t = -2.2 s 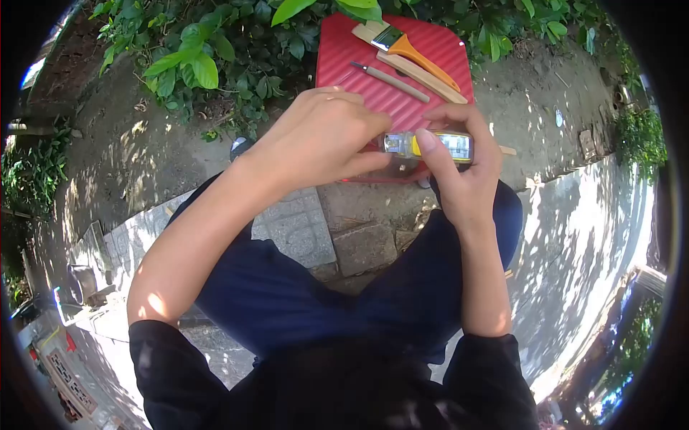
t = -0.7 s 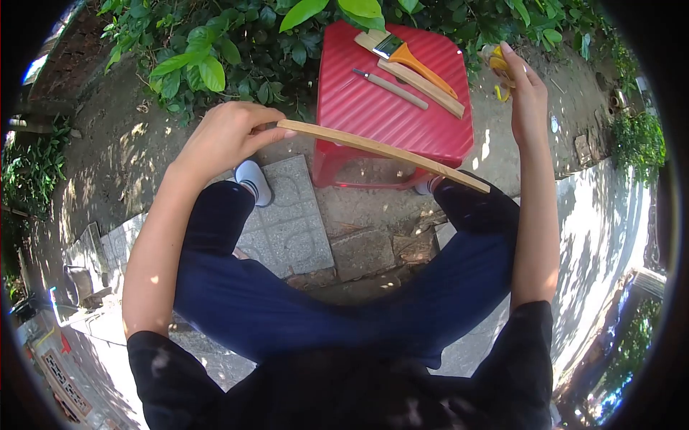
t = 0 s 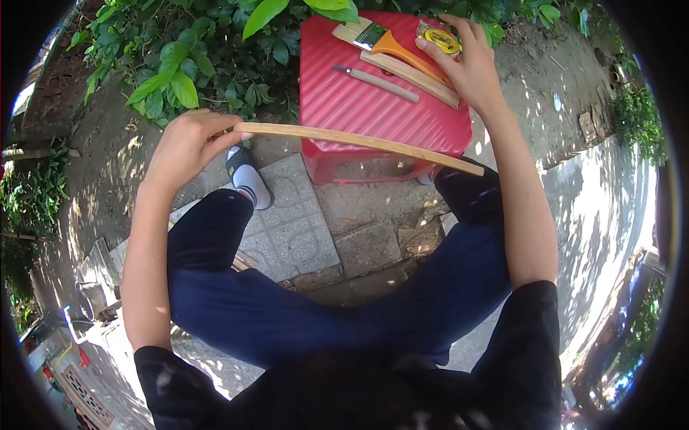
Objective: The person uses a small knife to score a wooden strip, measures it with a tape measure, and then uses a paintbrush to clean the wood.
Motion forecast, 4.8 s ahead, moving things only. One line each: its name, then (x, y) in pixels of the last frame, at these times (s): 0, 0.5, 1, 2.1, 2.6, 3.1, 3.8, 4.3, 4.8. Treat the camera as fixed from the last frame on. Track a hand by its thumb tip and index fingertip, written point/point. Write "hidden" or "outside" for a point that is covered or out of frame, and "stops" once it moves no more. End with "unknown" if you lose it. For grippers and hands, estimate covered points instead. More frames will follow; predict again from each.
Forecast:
long thin wooden strip: (364, 141) (386, 106) (393, 106) (405, 101) (385, 102) stops
short wooden stick: (412, 76) (412, 76) (412, 76) (412, 76) (412, 76) (412, 76) (412, 76) (388, 63) (382, 65)
small grey-handled carving knife: (377, 83) (377, 83) (378, 82) (368, 73) (395, 89) (377, 89) (385, 98) (394, 97) (393, 102)
left hand: (244, 137)/(233, 125) (285, 128)/(274, 119) (295, 125)/(286, 114) (380, 137)/(397, 87) (419, 112)/(431, 71) (414, 107)/(414, 60) (405, 107)/(413, 68) (407, 107)/(412, 89) (406, 112)/(412, 96)
right hand: (425, 45)/(444, 15) (437, 81)/(440, 65) (425, 92)/(429, 87) (413, 88)/(415, 84) (438, 91)/(438, 89) (424, 84)/(425, 86) (427, 85)/(425, 80) (427, 76)/(432, 65) (413, 80)/(418, 63)

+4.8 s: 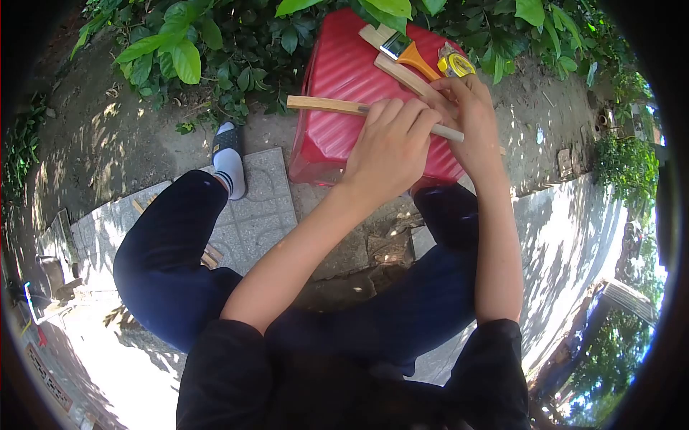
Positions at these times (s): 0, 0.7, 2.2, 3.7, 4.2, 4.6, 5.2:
short wooden stick: (418, 85) (501, 123) (497, 140) (501, 172) (474, 167) (522, 213) (465, 169)
small grey-handled carving knife: (413, 123) (435, 127) (428, 124) (420, 122) stops
left hand: (423, 135)/(433, 121) (448, 136)/(458, 123) (450, 134)/(451, 121) (444, 133)/(444, 120) (441, 133)/(440, 122) stops
right hand: (433, 103)/(442, 88) (511, 156)/(511, 135) (492, 181)/(472, 172) (489, 205)/(467, 200) (460, 203)/(433, 207) (504, 214)/(483, 204) (468, 200)/(460, 224)

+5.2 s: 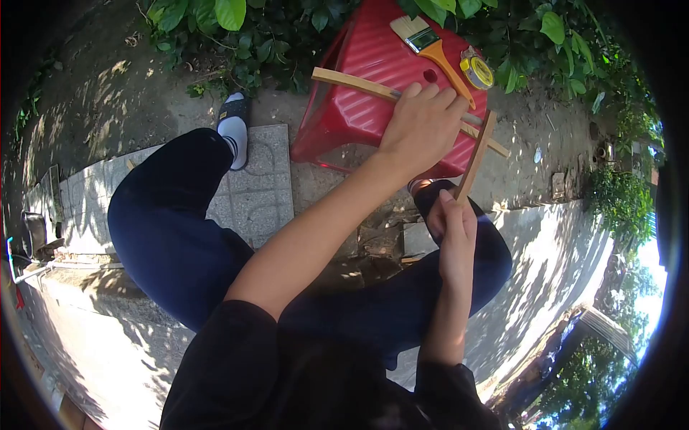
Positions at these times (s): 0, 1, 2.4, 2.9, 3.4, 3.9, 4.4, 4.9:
short wooden stick: (477, 159) (532, 208) (524, 199) (496, 177) (558, 230) (535, 186) (529, 189) (525, 189)
left hand: (458, 122)/(458, 110) (456, 120)/(455, 113) (453, 118)/(450, 112) (461, 126)/(464, 117) (469, 121)/(471, 116) stops
right hand: (479, 186)/(469, 208) (499, 188)/(485, 210) (499, 190)/(488, 210) (478, 189)/(467, 206) (547, 228)/(523, 234) (516, 199)/(495, 219) (504, 193)/(488, 214) (515, 200)/(497, 212)

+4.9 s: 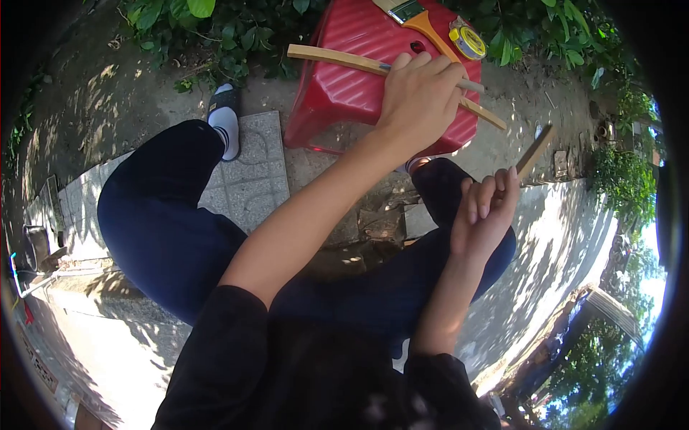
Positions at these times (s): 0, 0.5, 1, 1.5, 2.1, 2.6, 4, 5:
short wooden stick: (527, 159) (538, 178) (535, 182) (532, 156) (517, 130) (530, 139) (492, 125) (530, 142)
left hand: (457, 87)/(463, 86) (453, 86)/(459, 84) (452, 84)/(457, 81) (452, 87)/(455, 79) (450, 81)/(454, 77) (449, 81)/(456, 76) (447, 80)/(451, 75) (448, 80)/(451, 78)
right hand: (518, 171)/(498, 185) (529, 171)/(511, 189) (521, 170)/(502, 185) (501, 150)/(486, 176) (500, 151)/(490, 176) (518, 150)/(504, 169) (475, 148)/(468, 177) (516, 155)/(498, 175)

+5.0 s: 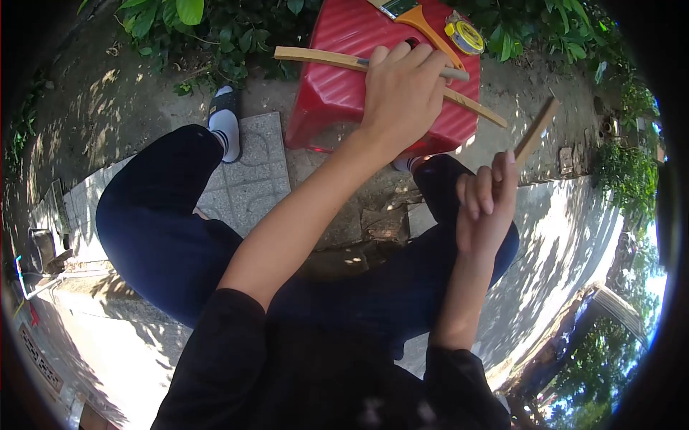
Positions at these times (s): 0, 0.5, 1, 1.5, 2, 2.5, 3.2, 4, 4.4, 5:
short wooden stick: (530, 140) (547, 144) (525, 130) (533, 138) (549, 146) (536, 150) (505, 128) (496, 119) (536, 160) (480, 116)
small grey-handled carving knife: (415, 69) (413, 68) (413, 67) (410, 67) (408, 67) (406, 64) (428, 80) (424, 71) (421, 70) (414, 66)
left hand: (442, 76)/(445, 75) (442, 75)/(445, 73) (440, 74)/(443, 72) (437, 73)/(440, 72) (435, 72)/(438, 73) (432, 71)/(436, 69) (453, 96)/(456, 89) (448, 81)/(458, 75) (445, 78)/(457, 76) (442, 75)/(447, 67)
right hand: (516, 154)/(497, 175) (501, 146)/(487, 173) (506, 147)/(491, 172) (508, 143)/(490, 169) (518, 149)/(501, 169) (504, 145)/(486, 174) (483, 150)/(473, 174) (474, 149)/(464, 171) (512, 155)/(490, 179) (493, 152)/(480, 181)

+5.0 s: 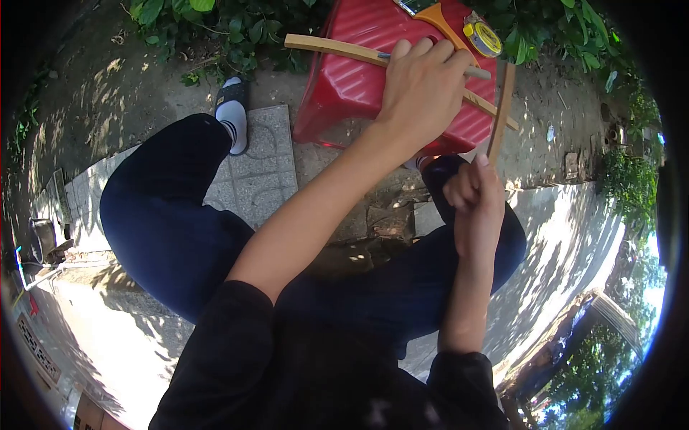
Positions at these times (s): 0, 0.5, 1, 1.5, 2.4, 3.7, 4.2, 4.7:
short wooden stick: (500, 121) (549, 143) (551, 151) (539, 132) (527, 127) (549, 126) (542, 237) (483, 232)
small grey-handled carving knife: (435, 66) (431, 61) (427, 61) (426, 62) (439, 67) (438, 67) (429, 62) (170, 337)
left hand: (463, 77)/(468, 69) (458, 72)/(460, 69) (453, 70)/(454, 67) (453, 70)/(459, 69) (466, 78)/(476, 73) (463, 78)/(474, 77) (463, 80)/(438, 57) (195, 324)/(172, 329)
right hand: (511, 159)/(495, 187) (529, 155)/(510, 183) (524, 154)/(505, 180) (512, 149)/(497, 179) (494, 150)/(485, 179) (516, 167)/(500, 201) (481, 254)/(495, 278) (472, 272)/(484, 283)

